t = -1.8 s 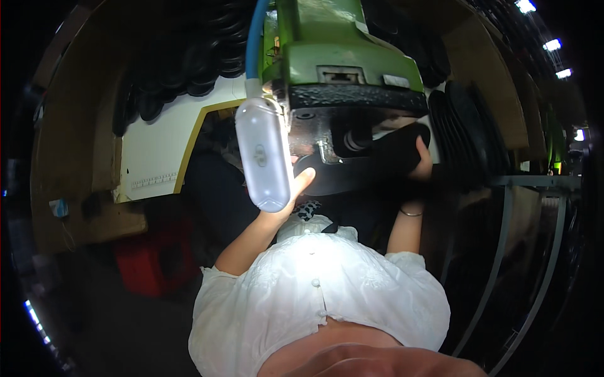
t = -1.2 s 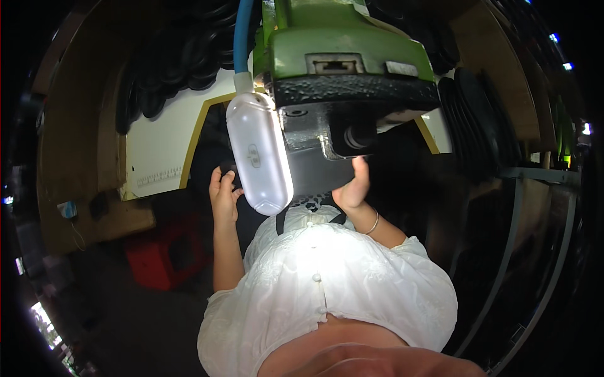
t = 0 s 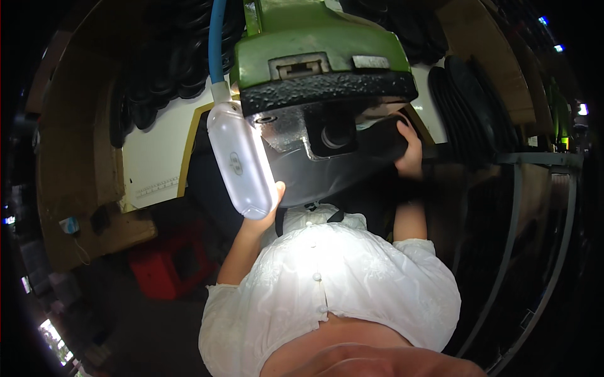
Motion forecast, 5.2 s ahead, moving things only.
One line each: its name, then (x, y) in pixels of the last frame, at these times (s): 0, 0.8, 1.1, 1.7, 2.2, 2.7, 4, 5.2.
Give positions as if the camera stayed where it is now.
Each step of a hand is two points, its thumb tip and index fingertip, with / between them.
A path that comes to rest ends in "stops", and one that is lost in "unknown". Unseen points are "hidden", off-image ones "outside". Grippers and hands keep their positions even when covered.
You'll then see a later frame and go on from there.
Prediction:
black shoe insole: (335, 165) (298, 180) (303, 161) (326, 177) (409, 137) (476, 100) stops
black shoe insole: hidden hidden hidden hidden hidden hidden (338, 172) (313, 168)
left hand: (277, 183)/(273, 167) (293, 201)/(293, 191) (248, 173)/(242, 163) (312, 155)/(299, 137) (288, 172)/(286, 166) (235, 144)/(233, 138) (340, 155)/(337, 149) (246, 177)/(244, 163)
right hand: (399, 126)/(390, 113) (294, 160)/(293, 124) (349, 161)/(342, 147) (330, 208)/(323, 198) (472, 131)/(467, 120) (410, 65)/(409, 55) (316, 198)/(312, 182) (389, 124)/(376, 109)

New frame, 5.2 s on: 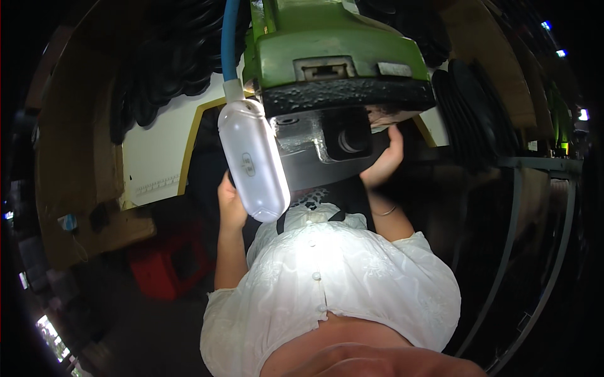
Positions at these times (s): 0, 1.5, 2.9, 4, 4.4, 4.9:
black shoe insole: (316, 168) (314, 175) (312, 178) (344, 160) (308, 175) (359, 158)
left hand: (248, 175)/(246, 161) (255, 184)/(263, 170) (319, 180)/(313, 165) (279, 167)/(287, 163) (229, 175)/(235, 168) (311, 157)/(313, 150)
right hand: (392, 126)/(379, 111) (383, 117)/(361, 113) (321, 158)/(312, 163) (405, 101)/(398, 93) (364, 142)/(355, 127) (425, 100)/(413, 89)

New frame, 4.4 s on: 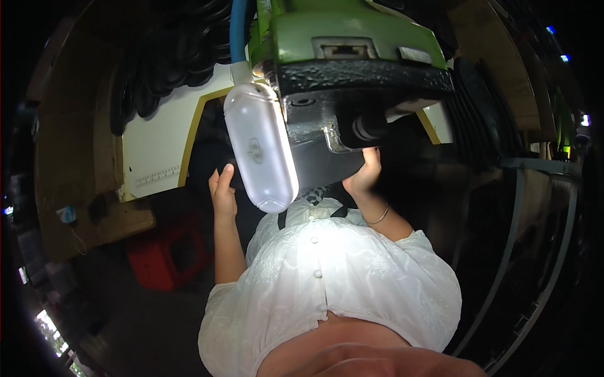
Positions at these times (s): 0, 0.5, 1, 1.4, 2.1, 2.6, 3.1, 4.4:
black shoe insole: (311, 168) (364, 151) (324, 172) (307, 166) (329, 171) (293, 164) (423, 77) (479, 101)
left hand: (230, 167)/(236, 160) (315, 150)/(317, 143) (253, 170)/(263, 164) (254, 194)/(257, 190) (323, 148)/(319, 137) (275, 150)/(287, 142) (270, 135)/(278, 135) (162, 105)/(152, 103)
right hand: (370, 135)/(361, 120) (432, 95)/(420, 84) (369, 137)/(358, 125) (320, 161)/(311, 156) (350, 143)/(343, 147) (303, 156)/(308, 136) (442, 125)/(463, 102) (372, 139)/(374, 133)

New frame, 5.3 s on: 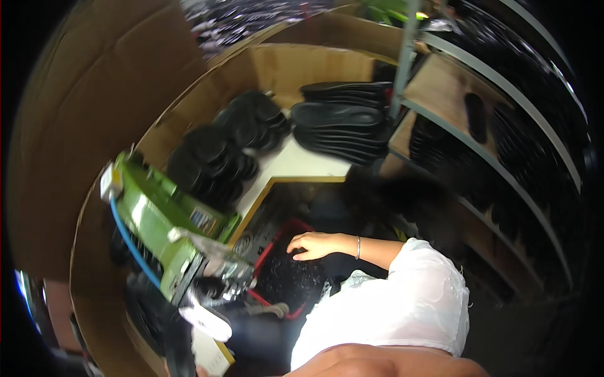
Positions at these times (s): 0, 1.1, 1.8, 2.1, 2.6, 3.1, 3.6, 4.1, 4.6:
black shoe insole: (179, 347) (310, 251) (295, 290) (310, 281) (312, 249) (281, 298) (297, 271) (288, 291) (298, 282)
left hand: (197, 358)/(173, 362) (264, 296)/(261, 289) (296, 316)/(292, 310) (277, 280)/(276, 278) (272, 293)/(270, 285) (247, 333)/(239, 328) (271, 283)/(241, 286) (255, 314)/(263, 307) (265, 288)/(252, 290)
right hand: (297, 259)/(289, 250) (326, 199)/(313, 203) (272, 275)/(267, 279) (272, 280)/(265, 276) (316, 191)/(309, 191) (284, 243)/(268, 249) (292, 226)/(274, 227) (276, 267)/(260, 259) (295, 231)/(274, 239)

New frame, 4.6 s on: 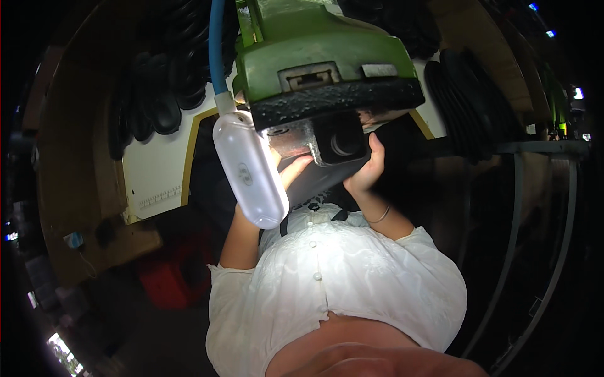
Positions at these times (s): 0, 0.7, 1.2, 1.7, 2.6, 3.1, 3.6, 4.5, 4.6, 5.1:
black shoe insole: (319, 177) (318, 181) (335, 173) outside outside hidden hidden hidden hidden hidden
black shoe insole: hidden hidden hidden hidden (146, 111) (291, 168) (354, 152) (306, 177) (308, 178) (339, 186)
left hand: (300, 162)/(284, 154) (308, 189)/(298, 180) (329, 185)/(325, 179) (281, 161)/(278, 154) (155, 138)/(141, 131) (279, 172)/(270, 160) (317, 152)/(320, 148) (281, 197)/(283, 188) (299, 201)/(299, 191) (315, 156)/(318, 156)
right hand: (376, 138)/(348, 123) (321, 157)/(316, 158) (317, 148)/(323, 141) (378, 4)/outside (344, 122)/(339, 128) (312, 183)/(308, 154) (385, 162)/(380, 144) (341, 148)/(330, 129) (327, 152)/(320, 130) (360, 197)/(349, 181)

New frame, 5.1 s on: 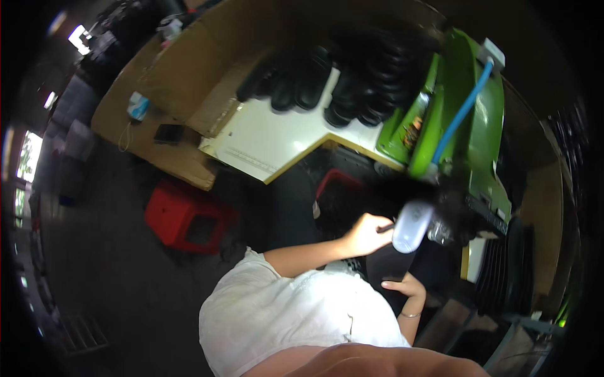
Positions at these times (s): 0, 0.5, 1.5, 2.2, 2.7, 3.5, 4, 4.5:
black shoe insole: (389, 264) (389, 245) (366, 248) (374, 250) (376, 255) (491, 136) stops
black shoe insole: (313, 78) (313, 78) (313, 78) (313, 78) (313, 78) (313, 78) (301, 74) (282, 155)
left hand: (395, 231)/(394, 233) (351, 225)/(357, 217) (368, 220)/(372, 189) (370, 262)/(372, 251) (375, 259)/(375, 251) (331, 133)/(324, 118) (296, 99)/(289, 87) (267, 150)/(258, 137)
right hand: (391, 284)/(390, 267) (466, 236)/(467, 224) (431, 245)/(429, 230) (399, 232)/(410, 200) (387, 233)/(392, 223) (433, 186)/(440, 176) (409, 231)/(411, 231) (379, 234)/(390, 220)

